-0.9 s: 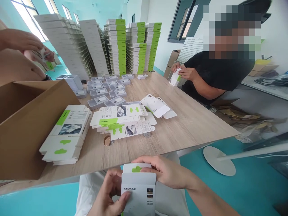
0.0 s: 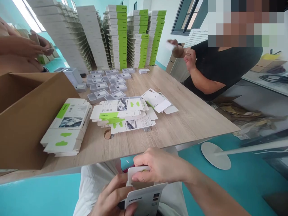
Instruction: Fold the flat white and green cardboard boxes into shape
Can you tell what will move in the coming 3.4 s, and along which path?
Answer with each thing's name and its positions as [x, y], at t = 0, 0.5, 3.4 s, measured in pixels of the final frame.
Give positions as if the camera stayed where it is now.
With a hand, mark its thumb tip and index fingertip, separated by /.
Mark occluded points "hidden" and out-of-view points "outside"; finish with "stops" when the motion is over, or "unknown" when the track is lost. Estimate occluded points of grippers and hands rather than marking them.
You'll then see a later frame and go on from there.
white and green cardboard box: [143, 195] [142, 192] [143, 176]
left hand: [132, 201]/[137, 190] [129, 198]/[137, 197] unknown
right hand: [132, 180]/[150, 172] [141, 193]/[126, 159] [155, 162]/[152, 173]

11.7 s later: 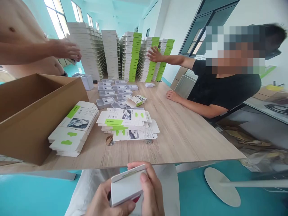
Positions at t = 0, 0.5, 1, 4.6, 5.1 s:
white and green cardboard box: [129, 186] [126, 179] [127, 183] [174, 128] [174, 128]
left hand: [133, 202]/[136, 182] [119, 172]/[125, 172] [117, 168]/[125, 172] [119, 146]/[123, 145] [120, 146]/[124, 145]
right hand: [143, 171]/[130, 167] [140, 166]/[128, 160] [138, 171]/[125, 170] unknown

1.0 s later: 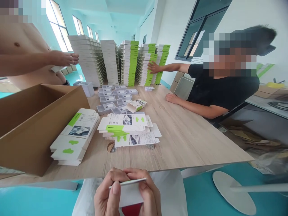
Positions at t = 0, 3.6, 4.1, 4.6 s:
white and green cardboard box: [129, 192] [175, 131] stops
left hand: [118, 177]/[127, 181] [120, 152]/[125, 152] stops

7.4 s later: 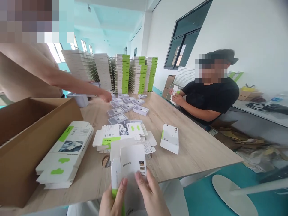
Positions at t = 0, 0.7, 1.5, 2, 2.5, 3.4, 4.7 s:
white and green cardboard box: [129, 177] [130, 186] [128, 207] [129, 208] [128, 210] outside outside
left hand: [126, 175]/[128, 192] [121, 180]/[119, 178] [118, 193]/[115, 187] [117, 193]/[112, 195] [116, 193]/[114, 187] outside outside
right hand: [137, 170]/[133, 163] [137, 183]/[134, 176] [140, 192]/[135, 176] [157, 198]/[142, 198] [157, 187]/[148, 188] outside/[129, 211] [135, 212]/outside

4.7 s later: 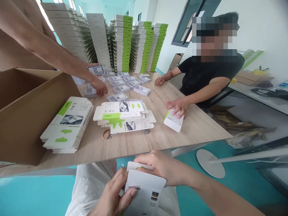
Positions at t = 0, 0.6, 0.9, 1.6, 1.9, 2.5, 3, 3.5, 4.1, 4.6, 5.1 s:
white and green cardboard box: [142, 191] [145, 191] [141, 189] [138, 187] [138, 190] [135, 184] [136, 182] [133, 184] [133, 184] [130, 186] [131, 187]
left hand: [134, 187]/[139, 178] [137, 188]/[143, 170] [132, 186]/[139, 167] [129, 192]/[142, 177] [129, 187]/[138, 175] [124, 168]/[125, 168] [127, 167]/[128, 154] [131, 167]/[131, 159] [126, 167]/[126, 166] [120, 164]/[117, 173] [120, 166]/[122, 166]
right hand: [135, 170]/[143, 177] [148, 180]/[144, 160] [148, 166]/[152, 179] [147, 157]/[149, 168] [141, 170]/[150, 162] [146, 157]/[147, 162] [143, 153]/[138, 154] [137, 161]/[134, 157] [138, 162]/[138, 171] [137, 163]/[138, 166] [137, 165]/[133, 164]

